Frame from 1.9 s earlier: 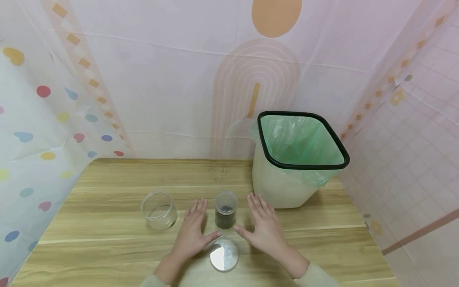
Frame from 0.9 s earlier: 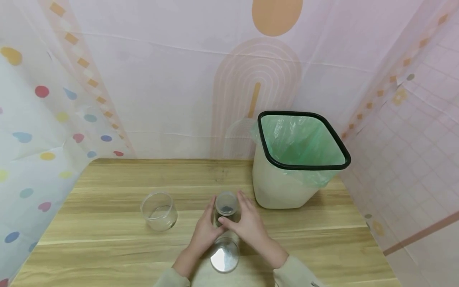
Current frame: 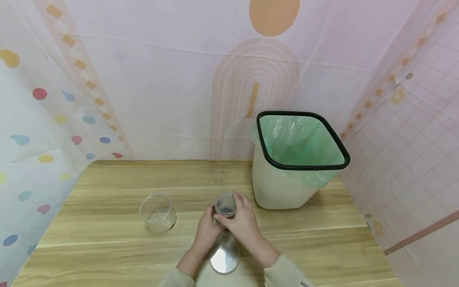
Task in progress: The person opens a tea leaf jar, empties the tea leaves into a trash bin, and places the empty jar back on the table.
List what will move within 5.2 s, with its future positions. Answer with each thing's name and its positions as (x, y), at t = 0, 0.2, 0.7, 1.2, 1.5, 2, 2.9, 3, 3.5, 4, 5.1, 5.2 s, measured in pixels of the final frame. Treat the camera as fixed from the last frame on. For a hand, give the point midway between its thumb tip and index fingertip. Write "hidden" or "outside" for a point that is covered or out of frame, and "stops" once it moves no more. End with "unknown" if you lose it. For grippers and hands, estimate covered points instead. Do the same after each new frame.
clear jar with dark tea leaves: (222, 218) (222, 218) (220, 217) (219, 216) (218, 216) (219, 219) (219, 222) (219, 222) (220, 224) stops
translucent plastic screw lid: (225, 204) (225, 204) (226, 204) (232, 203) (232, 203) (236, 207) (237, 210) (237, 210) (238, 213) (238, 214) stops
left hand: (215, 209) (215, 210) (216, 211) (217, 210) (217, 209) (219, 213) (221, 215) (221, 216) (223, 218) stops
right hand: (214, 202) (214, 202) (214, 202) (218, 201) (220, 200) (220, 203) (222, 207) (222, 207) (220, 211) stops

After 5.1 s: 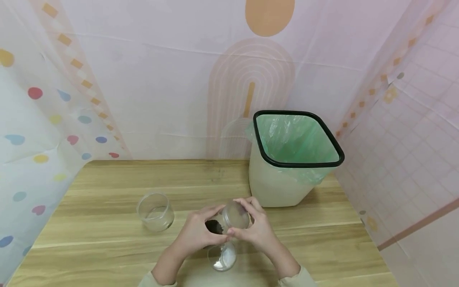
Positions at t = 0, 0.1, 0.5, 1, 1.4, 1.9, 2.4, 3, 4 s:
translucent plastic screw lid: (237, 214) (237, 214) (232, 206) (234, 210) (234, 211) (234, 215) (232, 214) (230, 210) (233, 214)
left hand: (220, 220) (220, 218) (215, 212) (217, 215) (217, 217) (218, 221) (213, 220) (213, 215) (216, 220)
right hand: (219, 213) (220, 211) (222, 204) (219, 206) (218, 211) (217, 215) (217, 211) (218, 207) (218, 211)

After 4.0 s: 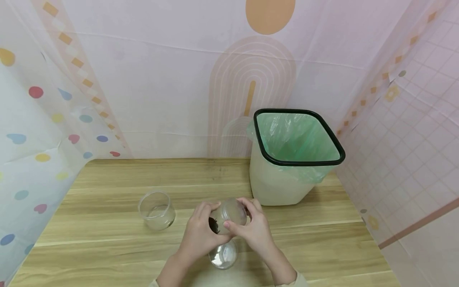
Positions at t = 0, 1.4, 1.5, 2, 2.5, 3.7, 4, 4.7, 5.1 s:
clear jar with dark tea leaves: (216, 222) (216, 230) (216, 231) (215, 235) (213, 224) (214, 231) (213, 235) (213, 240) (212, 229)
translucent plastic screw lid: (234, 213) (234, 220) (234, 221) (234, 224) (230, 214) (234, 222) (233, 224) (233, 227) (231, 217)
left hand: (217, 218) (218, 229) (219, 230) (218, 233) (212, 221) (216, 229) (217, 233) (216, 238) (214, 226)
right hand: (219, 210) (218, 220) (218, 221) (217, 223) (220, 211) (218, 219) (217, 223) (216, 227) (221, 215)

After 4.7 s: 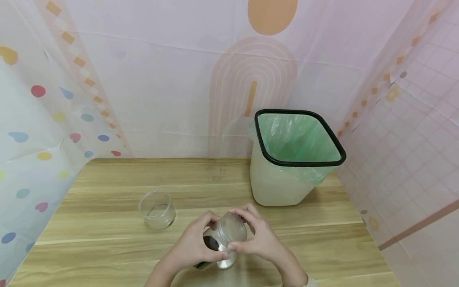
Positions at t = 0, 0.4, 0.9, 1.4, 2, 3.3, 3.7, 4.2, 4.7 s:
clear jar with dark tea leaves: (214, 240) (212, 229) (215, 225) (214, 226) (214, 235) (212, 230) (213, 229) (214, 236) (213, 241)
translucent plastic screw lid: (234, 227) (231, 217) (229, 215) (231, 217) (233, 223) (228, 217) (231, 218) (233, 223) (233, 226)
left hand: (217, 237) (214, 226) (211, 219) (214, 222) (217, 232) (213, 226) (214, 224) (218, 232) (218, 237)
right hand: (217, 227) (221, 215) (221, 213) (219, 216) (218, 221) (221, 214) (218, 214) (218, 219) (219, 223)

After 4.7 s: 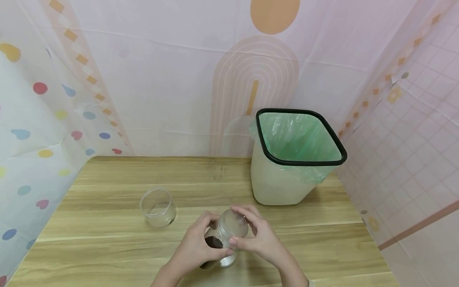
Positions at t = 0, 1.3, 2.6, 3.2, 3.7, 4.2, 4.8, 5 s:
clear jar with dark tea leaves: (214, 239) (214, 231) (214, 243) (212, 226) (216, 230) (216, 237) (214, 240) (214, 232)
translucent plastic screw lid: (235, 224) (234, 221) (234, 228) (229, 216) (234, 220) (237, 227) (237, 230) (234, 221)
left hand: (219, 235) (214, 228) (218, 238) (212, 221) (216, 227) (219, 233) (220, 237) (218, 230)
right hand: (220, 222) (221, 218) (222, 227) (228, 212) (224, 217) (224, 224) (230, 228) (227, 221)

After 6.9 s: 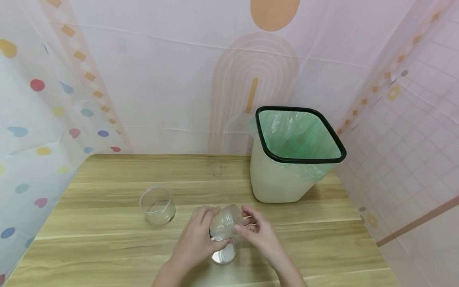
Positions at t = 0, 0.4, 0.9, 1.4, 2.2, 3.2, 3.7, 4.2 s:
clear jar with dark tea leaves: (216, 227) (218, 228) (216, 233) (214, 236) (216, 228) (215, 234) (215, 238) (214, 239)
translucent plastic screw lid: (232, 218) (233, 219) (236, 223) (234, 226) (232, 219) (235, 225) (236, 228) (236, 229)
left hand: (215, 224) (216, 225) (218, 230) (216, 234) (213, 224) (215, 230) (217, 235) (218, 237)
right hand: (228, 214) (226, 214) (223, 220) (224, 221) (225, 217) (224, 221) (225, 225) (228, 224)

